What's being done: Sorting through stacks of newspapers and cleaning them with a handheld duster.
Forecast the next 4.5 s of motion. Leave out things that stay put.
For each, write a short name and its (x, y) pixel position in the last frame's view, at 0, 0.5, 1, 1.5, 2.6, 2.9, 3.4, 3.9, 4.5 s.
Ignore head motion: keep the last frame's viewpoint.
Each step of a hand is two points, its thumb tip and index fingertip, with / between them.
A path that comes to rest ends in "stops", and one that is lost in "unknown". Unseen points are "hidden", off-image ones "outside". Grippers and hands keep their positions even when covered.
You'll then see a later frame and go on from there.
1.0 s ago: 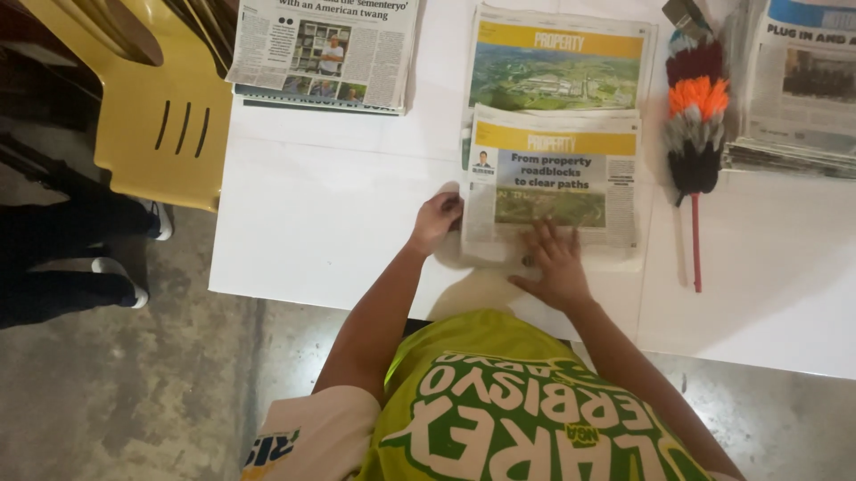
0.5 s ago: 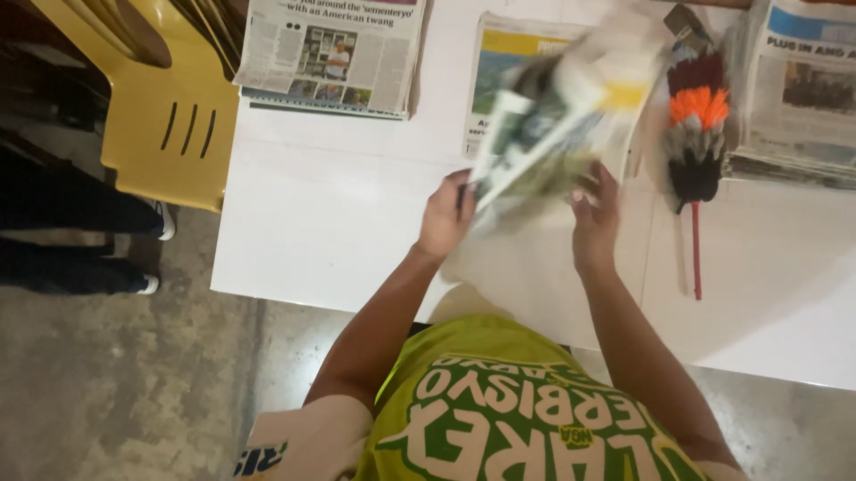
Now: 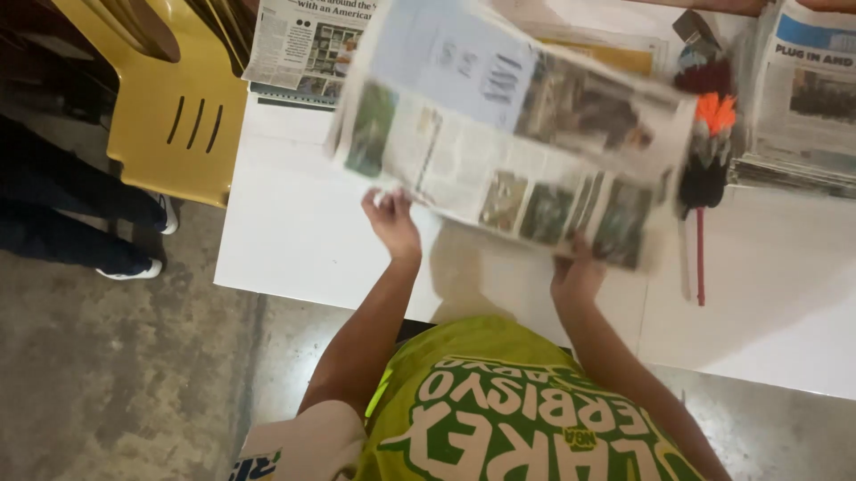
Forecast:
folded newspaper section: (515, 134) (517, 172) (522, 175) (529, 179) (501, 178) (520, 179) (584, 167) (581, 189) (565, 163)
left hand: (400, 192)/(378, 189) (394, 202)/(345, 170) (389, 168)/(367, 160) (402, 165)/(375, 165) (364, 175)/(358, 175) (420, 165)/(417, 150) (606, 198)/(603, 175) (518, 196)/(510, 203) (500, 176)/(488, 182)
right hand: (579, 236)/(583, 238) (550, 252)/(538, 270) (640, 226)/(668, 225) (648, 219)/(677, 222) (595, 240)/(615, 211) (486, 275)/(484, 241) (523, 260)/(524, 262) (534, 285)/(540, 268) (582, 261)/(570, 266)

